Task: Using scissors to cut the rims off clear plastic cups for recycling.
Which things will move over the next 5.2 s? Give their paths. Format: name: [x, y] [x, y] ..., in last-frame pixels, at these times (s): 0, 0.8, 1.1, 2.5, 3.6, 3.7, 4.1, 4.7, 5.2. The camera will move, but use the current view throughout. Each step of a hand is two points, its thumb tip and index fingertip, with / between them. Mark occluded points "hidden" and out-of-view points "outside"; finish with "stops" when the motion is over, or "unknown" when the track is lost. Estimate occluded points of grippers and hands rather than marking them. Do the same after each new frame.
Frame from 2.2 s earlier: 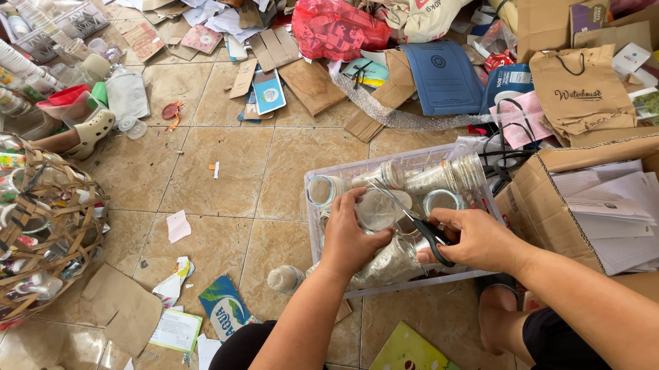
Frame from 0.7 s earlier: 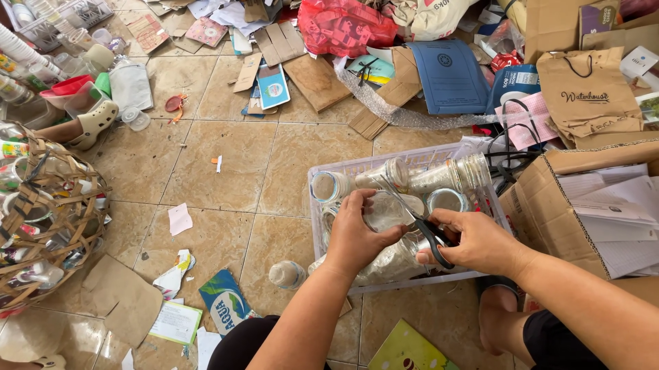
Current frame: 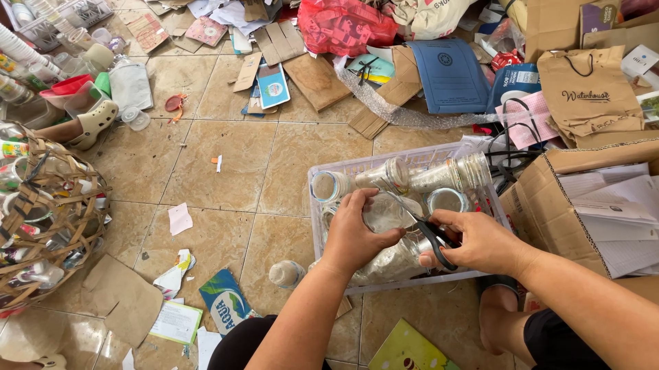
left hand: [403, 234]/[378, 193] [403, 233]/[377, 194] [404, 234]/[377, 194] [396, 240]/[378, 191] [401, 235]/[375, 192] [403, 236]/[377, 192] [399, 237]/[378, 190] [394, 237]/[379, 188] [398, 225]/[364, 184]

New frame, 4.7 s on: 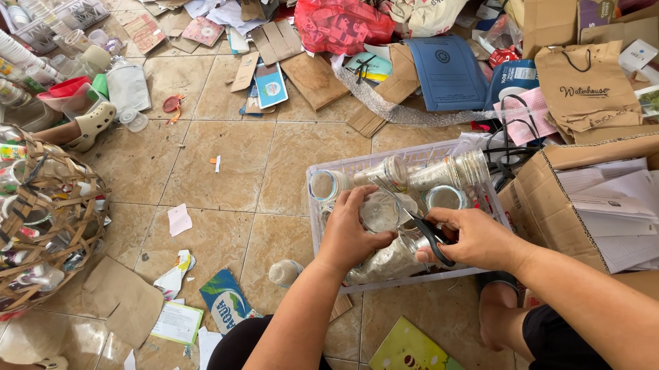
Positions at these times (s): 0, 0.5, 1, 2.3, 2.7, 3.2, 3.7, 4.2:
left hand: [392, 235]/[377, 187] [396, 223]/[361, 183] [398, 227]/[366, 191] [397, 232]/[369, 197] [397, 236]/[369, 199] [404, 234]/[374, 189] [403, 230]/[370, 185] [398, 234]/[368, 193]

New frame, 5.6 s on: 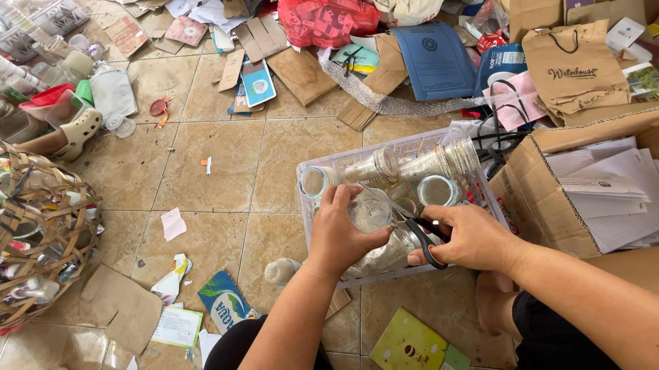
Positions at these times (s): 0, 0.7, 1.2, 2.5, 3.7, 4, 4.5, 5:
left hand: [391, 232]/[361, 192] [393, 233]/[364, 194] [391, 232]/[362, 195] [390, 234]/[367, 193] [388, 236]/[367, 192] [387, 235]/[367, 192] [380, 231]/[355, 180] [387, 224]/[358, 179]

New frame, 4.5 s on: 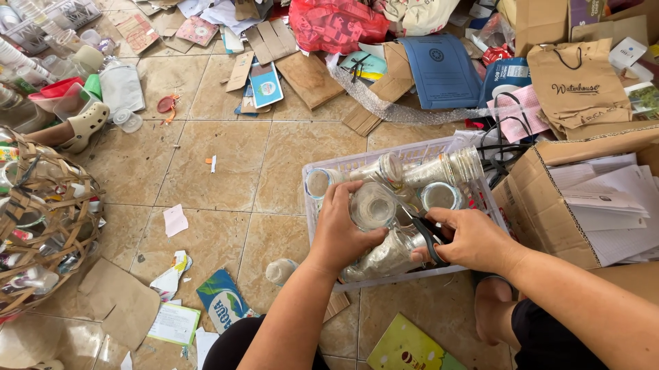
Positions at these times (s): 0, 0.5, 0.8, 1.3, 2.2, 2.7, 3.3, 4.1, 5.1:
left hand: [384, 234]/[361, 183] [390, 228]/[363, 182] [393, 228]/[365, 185] [390, 232]/[366, 188] [393, 232]/[366, 192] [389, 236]/[369, 191] [385, 237]/[369, 193] [383, 239]/[370, 193] [378, 238]/[362, 186]

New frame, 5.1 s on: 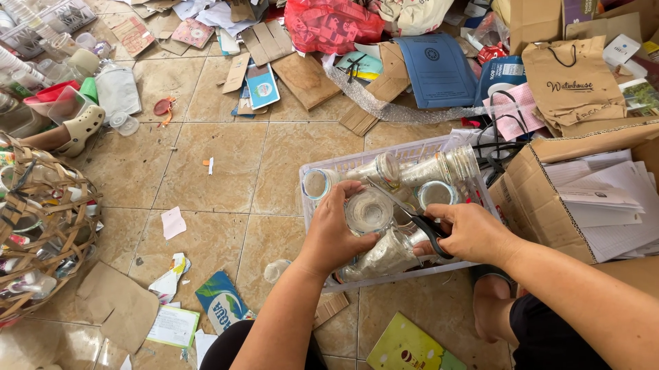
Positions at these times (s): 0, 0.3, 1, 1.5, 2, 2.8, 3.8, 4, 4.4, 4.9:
black-handled scissors: [418, 219] [425, 210] [420, 190] [406, 203] [409, 226] [398, 233] stops
clear plastic cup: [369, 212] [370, 209] [404, 233] [400, 251] [343, 195] stops
left hand: [376, 240]/[359, 188] [378, 238]/[360, 185] [407, 267]/[395, 194] [406, 283]/[402, 222] [365, 211]/[330, 177] [357, 207]/[334, 182] [362, 202]/[337, 188] [363, 200]/[337, 186] [364, 210]/[333, 186] [362, 214]/[331, 187]
right hand: [414, 255]/[426, 235] [417, 241]/[431, 228] [413, 222]/[420, 214] [407, 234]/[408, 224] [401, 271]/[415, 243] [394, 268]/[412, 248] [394, 261]/[413, 247] [393, 263]/[412, 246] [397, 257]/[414, 243] [400, 256]/[413, 240]

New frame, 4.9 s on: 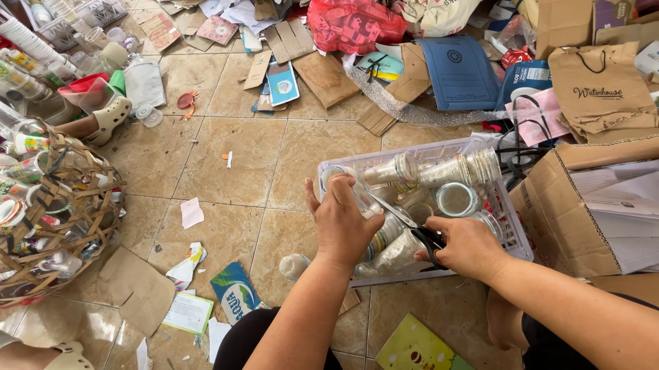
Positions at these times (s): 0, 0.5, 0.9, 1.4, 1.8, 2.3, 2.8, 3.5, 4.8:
black-handled scissors: [418, 231] [419, 232] [421, 232] [421, 233] [421, 233] [420, 233] [421, 230] [424, 227] [440, 211]
clear plastic cup: [364, 198] [364, 200] [365, 203] [365, 204] [366, 205] [366, 205] [364, 203] [362, 194] [370, 183]
left hand: [380, 213]/[350, 184] [382, 218]/[350, 184] [382, 220]/[351, 186] [386, 219]/[350, 188] [387, 222]/[352, 188] [389, 223]/[352, 187] [386, 219]/[350, 186] [388, 204]/[342, 182] [395, 209]/[358, 161]
right hand: [417, 257]/[431, 242] [417, 262]/[433, 247] [421, 257]/[434, 244] [424, 257]/[436, 243] [419, 262]/[437, 247] [420, 260]/[434, 246] [421, 256]/[433, 243] [416, 253]/[428, 243] [425, 240]/[443, 232]

